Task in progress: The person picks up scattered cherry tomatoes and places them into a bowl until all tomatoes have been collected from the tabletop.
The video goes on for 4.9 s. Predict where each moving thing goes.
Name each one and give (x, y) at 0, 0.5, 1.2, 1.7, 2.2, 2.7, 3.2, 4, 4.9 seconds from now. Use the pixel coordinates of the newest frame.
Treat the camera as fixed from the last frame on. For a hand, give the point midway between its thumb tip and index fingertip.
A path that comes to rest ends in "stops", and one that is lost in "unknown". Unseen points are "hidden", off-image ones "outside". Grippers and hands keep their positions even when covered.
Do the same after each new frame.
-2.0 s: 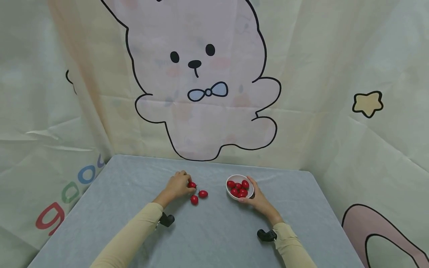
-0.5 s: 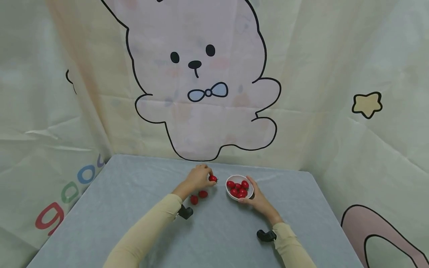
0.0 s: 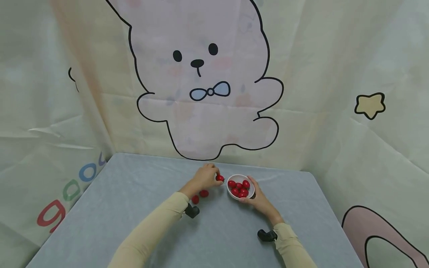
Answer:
red cherry tomato: (220, 178) (227, 179) (236, 182) (238, 182) (238, 182) (240, 186) stops
left hand: (224, 180) (231, 182) (240, 184) (243, 184) (244, 184) (243, 183) (237, 182) (224, 185) (210, 192)

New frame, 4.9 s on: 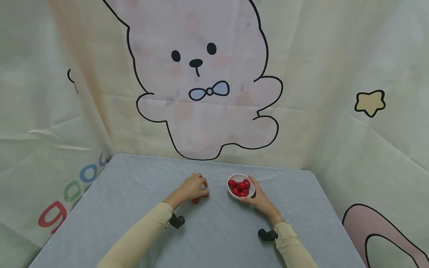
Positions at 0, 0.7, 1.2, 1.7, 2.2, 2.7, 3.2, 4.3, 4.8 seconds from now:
red cherry tomato: hidden (205, 193) (205, 192) (206, 193) (206, 193) (206, 191) (208, 187) (221, 182) (226, 181)
left hand: (210, 192) (207, 195) (207, 195) (207, 197) (207, 196) (208, 195) (210, 191) (223, 185) (228, 184)

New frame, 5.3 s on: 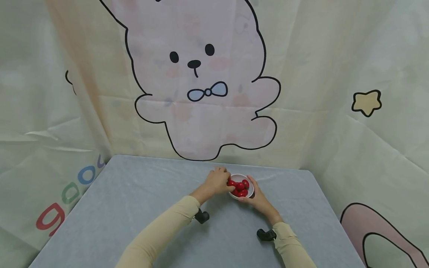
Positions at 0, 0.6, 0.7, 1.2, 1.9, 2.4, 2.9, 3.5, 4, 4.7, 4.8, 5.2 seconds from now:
left hand: (234, 186) (236, 189) (236, 189) (236, 188) (232, 188) (220, 188) (211, 192) (204, 198) (199, 201) stops

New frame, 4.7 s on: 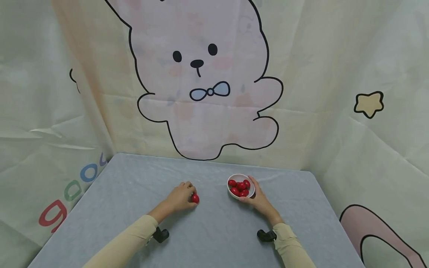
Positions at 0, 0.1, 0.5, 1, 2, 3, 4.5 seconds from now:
red cherry tomato: (195, 199) (195, 198) (195, 199) (198, 196) (221, 186) (239, 178) (241, 178)
left hand: (198, 202) (198, 201) (199, 201) (201, 199) (224, 189) (242, 180) (240, 181)

